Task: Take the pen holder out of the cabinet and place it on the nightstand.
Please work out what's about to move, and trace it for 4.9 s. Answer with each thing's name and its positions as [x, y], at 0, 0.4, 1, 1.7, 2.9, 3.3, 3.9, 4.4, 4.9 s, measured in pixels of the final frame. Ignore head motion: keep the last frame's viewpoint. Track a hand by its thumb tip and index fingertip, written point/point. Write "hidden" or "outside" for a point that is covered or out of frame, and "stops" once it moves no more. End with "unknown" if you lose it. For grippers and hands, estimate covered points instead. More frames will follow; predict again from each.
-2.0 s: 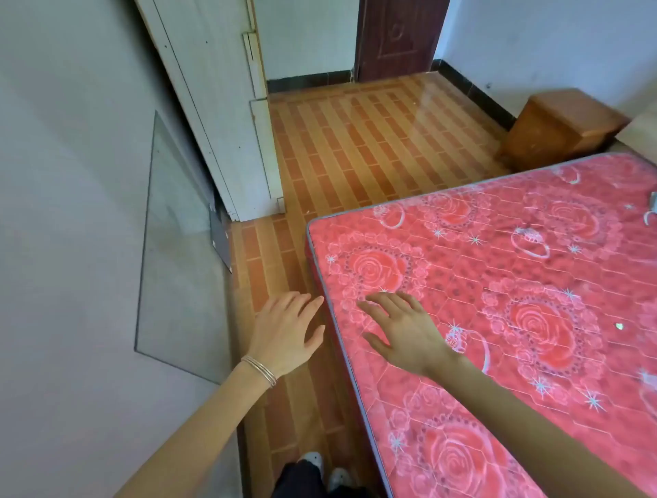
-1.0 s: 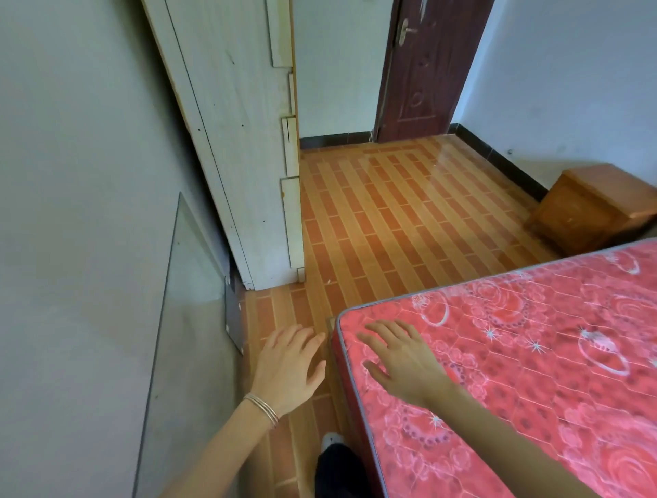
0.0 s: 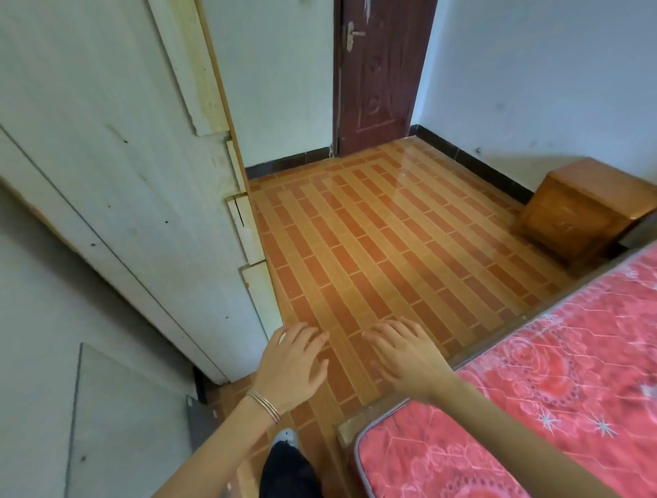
white glass cabinet door with stickers: [190, 62] [190, 62] [190, 62] [190, 62] [190, 62] [190, 62] [190, 62] outside outside
left hand: [325, 360]/[326, 342] [304, 271]/[310, 260] [334, 217]/[336, 215] [379, 152]/[377, 152] [318, 88]/[308, 90] [284, 79]/[272, 81] [191, 17]/[175, 9] outside outside
right hand: [374, 365]/[366, 338] [340, 280]/[341, 263] [368, 237]/[368, 222] [403, 151]/[399, 148] [335, 78]/[325, 83] [294, 69]/[281, 72] [196, 7]/outside outside outside

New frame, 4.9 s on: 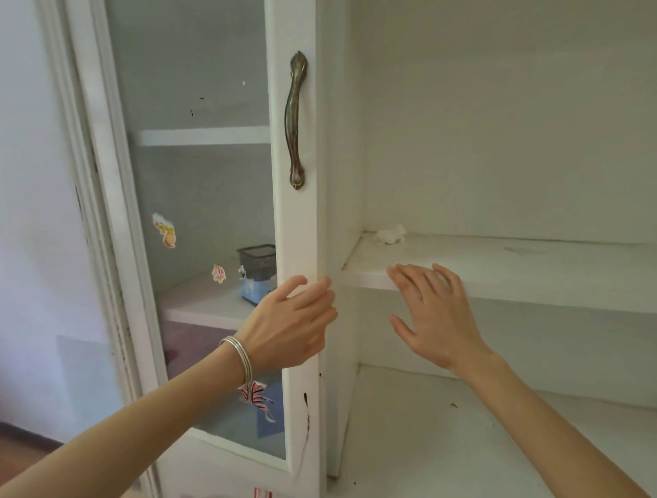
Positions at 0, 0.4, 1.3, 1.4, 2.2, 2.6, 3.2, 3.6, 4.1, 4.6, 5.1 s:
black mesh pen holder with blue label: [258, 273] [258, 273] [258, 273] [258, 273] [258, 273] [258, 273] [258, 273] [258, 273] [258, 274] [242, 273] [161, 406]
white glass cabinet door with stickers: [216, 216] [181, 225] outside outside outside stops
left hand: [324, 321]/[321, 310] [301, 355]/[293, 343] outside outside outside [64, 395]/[89, 360] [204, 337]/[211, 317] [216, 336]/[223, 316] [213, 339]/[224, 312] [184, 347]/[192, 319] outside
right hand: [394, 315]/[396, 273] [376, 336]/[374, 292] outside/[73, 429] outside/[40, 430] [16, 465]/[62, 384] [222, 374]/[232, 334] [279, 322]/[278, 301] [301, 290]/[271, 262] [277, 264]/[276, 253] [251, 262]/[249, 249] [170, 393]/[157, 379]

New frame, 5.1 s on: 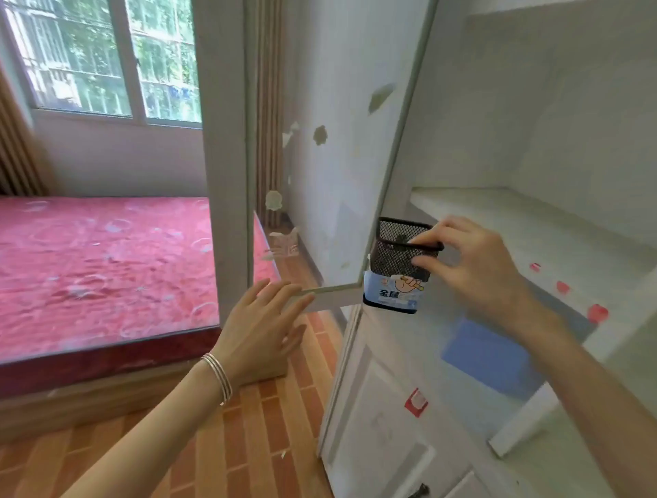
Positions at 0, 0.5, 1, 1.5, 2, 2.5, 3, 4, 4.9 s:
black mesh pen holder with blue label: [400, 266] [52, 392] hidden hidden hidden hidden hidden hidden hidden
left hand: [300, 326]/[304, 301] outside unknown
right hand: [413, 260]/[410, 242] [74, 375]/[57, 358] unknown

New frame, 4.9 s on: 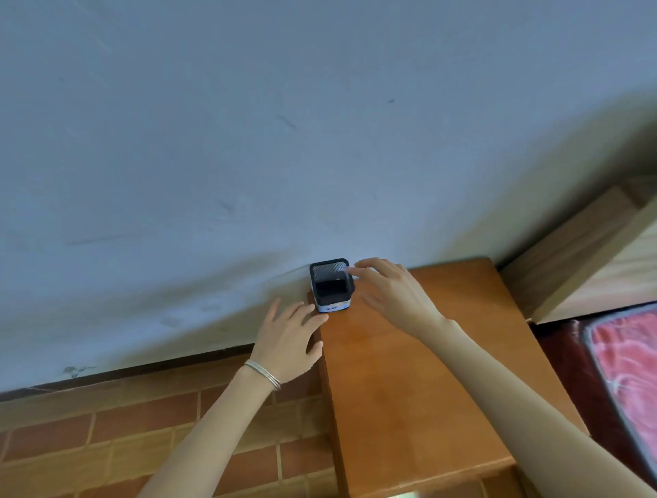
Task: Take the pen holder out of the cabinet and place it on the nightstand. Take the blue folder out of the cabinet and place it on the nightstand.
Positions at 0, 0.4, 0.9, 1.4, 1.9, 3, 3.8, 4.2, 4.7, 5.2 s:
left hand: [319, 342]/[321, 324] [600, 259]/[564, 210] unknown
right hand: [365, 294]/[354, 272] outside unknown

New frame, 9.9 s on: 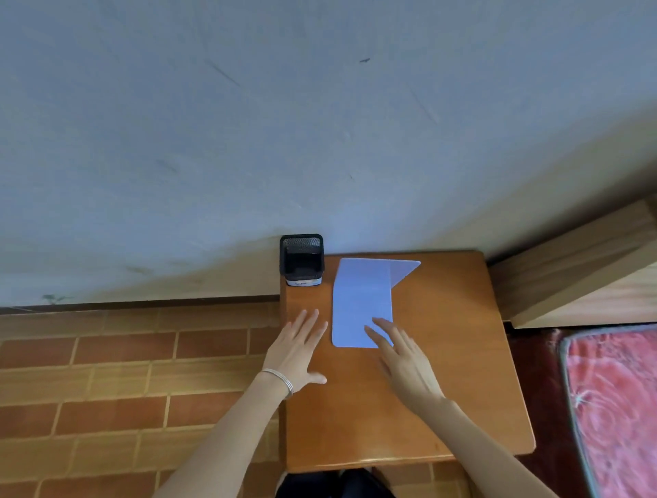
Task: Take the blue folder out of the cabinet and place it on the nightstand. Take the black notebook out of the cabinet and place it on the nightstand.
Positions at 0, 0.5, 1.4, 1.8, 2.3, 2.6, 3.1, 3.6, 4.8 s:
blue L-shaped folder: [365, 298] [354, 274] [348, 251] [353, 245] [353, 245] [353, 245] hidden hidden hidden
left hand: [329, 372]/[327, 314] [320, 375]/[327, 314] [310, 314]/[305, 282] [312, 313]/[307, 280] [357, 305]/[366, 272] outside unknown
right hand: [380, 357]/[369, 329] [357, 324]/[357, 299] [348, 306]/[350, 281] [350, 305]/[350, 279] [422, 290]/[414, 252] outside unknown

